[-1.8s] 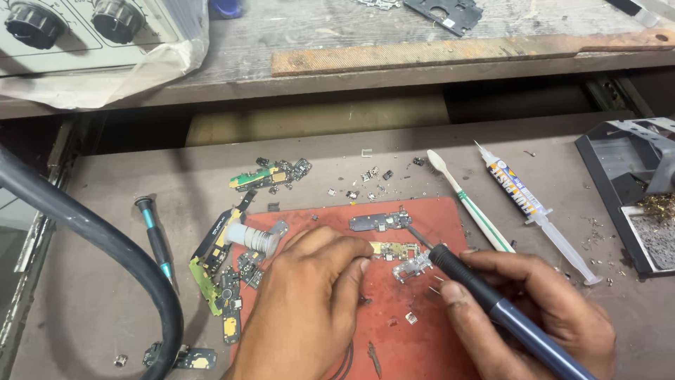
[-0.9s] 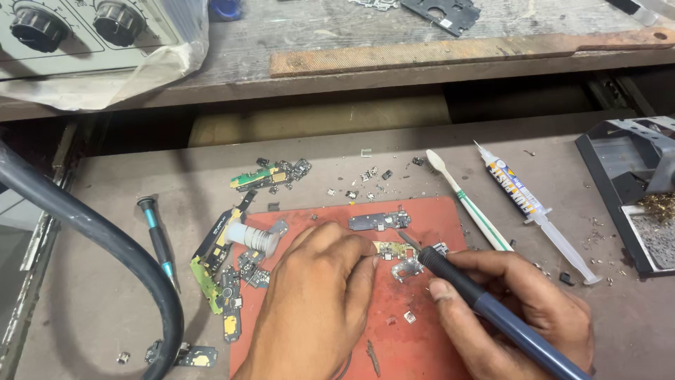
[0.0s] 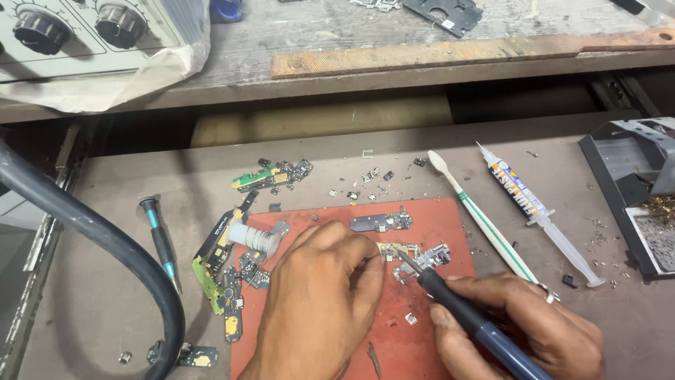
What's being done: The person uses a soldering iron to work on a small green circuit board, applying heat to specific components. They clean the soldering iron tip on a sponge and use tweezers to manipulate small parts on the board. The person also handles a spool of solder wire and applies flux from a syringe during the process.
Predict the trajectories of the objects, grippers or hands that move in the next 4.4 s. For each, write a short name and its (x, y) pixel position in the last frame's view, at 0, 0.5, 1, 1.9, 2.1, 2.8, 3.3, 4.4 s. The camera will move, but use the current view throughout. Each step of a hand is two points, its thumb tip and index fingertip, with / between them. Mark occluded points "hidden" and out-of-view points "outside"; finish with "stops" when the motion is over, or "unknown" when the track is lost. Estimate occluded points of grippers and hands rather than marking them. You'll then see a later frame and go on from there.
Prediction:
right hand: (445, 304)/(458, 286) (440, 319)/(450, 296) (442, 320)/(448, 297) (439, 313)/(451, 294) (438, 318)/(447, 295) (437, 319)/(448, 296) (439, 311)/(449, 291) (436, 312)/(449, 297)

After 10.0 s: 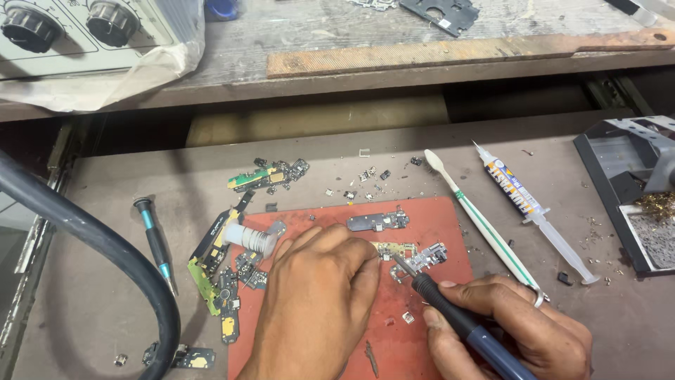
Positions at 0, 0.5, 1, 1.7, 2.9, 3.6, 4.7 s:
blue and black soldering iron: (469, 328) (472, 326) (474, 325) (480, 323) (459, 332) (544, 308) (526, 255)
right hand: (438, 308)/(451, 290) (437, 306)/(452, 290) (439, 304)/(451, 291) (443, 299)/(457, 284) (436, 315)/(437, 283) (470, 289)/(475, 252) (429, 267)/(430, 246)

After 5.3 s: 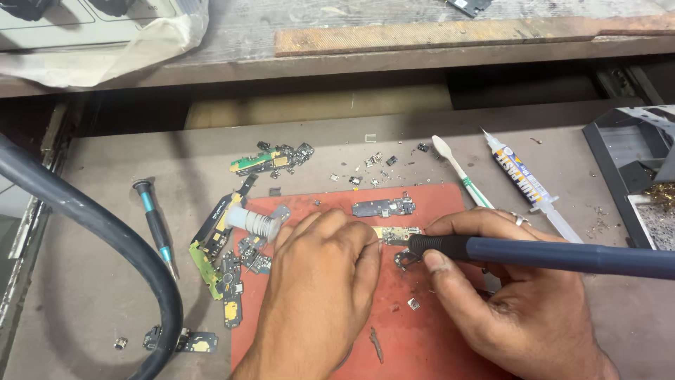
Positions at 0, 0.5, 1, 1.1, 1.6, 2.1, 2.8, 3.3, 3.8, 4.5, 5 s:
blue and black soldering iron: (533, 253) (534, 252) (534, 259) (532, 255) (512, 190) (508, 193) (566, 217) (562, 328) (531, 307) stops
left hand: (375, 246)/(369, 244) (374, 246)/(370, 243) (375, 246)/(369, 241) (376, 246)/(369, 242) (373, 245)/(367, 245) (373, 247)/(369, 244) (372, 246)/(366, 244) (372, 247)/(368, 243) (373, 246)/(369, 244) (371, 267)/(368, 236) (359, 266)/(361, 250)
right hand: (432, 262)/(435, 238) (434, 259)/(437, 238) (423, 261)/(435, 238) (422, 260)/(436, 235) (407, 237)/(424, 234) (409, 240)/(416, 234) (487, 222)/(487, 208) (499, 283)/(517, 259) (473, 272)/(476, 246) (471, 271)/(476, 242) (473, 271)/(480, 241)

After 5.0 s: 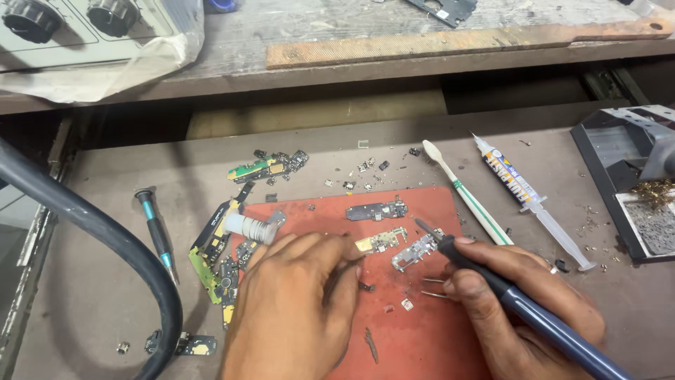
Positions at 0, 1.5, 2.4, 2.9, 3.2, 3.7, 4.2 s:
blue and black soldering iron: (519, 304) (507, 273) (506, 275) stops
small yellow-green circuit board: (382, 241) (425, 257) (422, 260) (417, 264) stops
left hand: (351, 270)/(352, 254) (325, 275)/(348, 259) (208, 202)/(221, 193) (369, 244)/(371, 229) (407, 271)/(398, 251) (394, 268)/(395, 259) (367, 260)/(376, 264)
right hand: (461, 271)/(468, 242) (434, 253)/(445, 223) (430, 257)/(438, 225) (429, 259)/(438, 229) (429, 260)/(438, 228) (421, 261)/(433, 226) (427, 262)/(441, 225)

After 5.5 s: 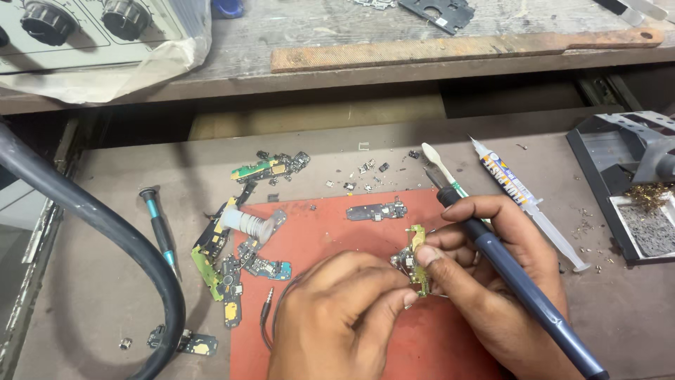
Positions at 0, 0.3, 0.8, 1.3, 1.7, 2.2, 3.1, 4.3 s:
blue and black soldering iron: (512, 271) (514, 270) (516, 268) (514, 268) (511, 266) (506, 265) (505, 267) (587, 273)
small yellow-green circuit board: (419, 260) (419, 258) (420, 259) (417, 258) (415, 258) (412, 259) (411, 260) (388, 248)
left hand: (403, 294)/(400, 281) (381, 275)/(383, 239) (392, 289)/(398, 266) (386, 274)/(392, 276) (394, 275)/(395, 274) (398, 274)/(399, 279) (390, 279)/(385, 290) (372, 264)/(373, 266)
right hand: (431, 254)/(445, 216) (433, 253)/(451, 216) (437, 255)/(455, 218) (433, 256)/(450, 214) (428, 254)/(447, 212) (425, 255)/(443, 211) (419, 255)/(436, 211) (581, 254)/(524, 238)

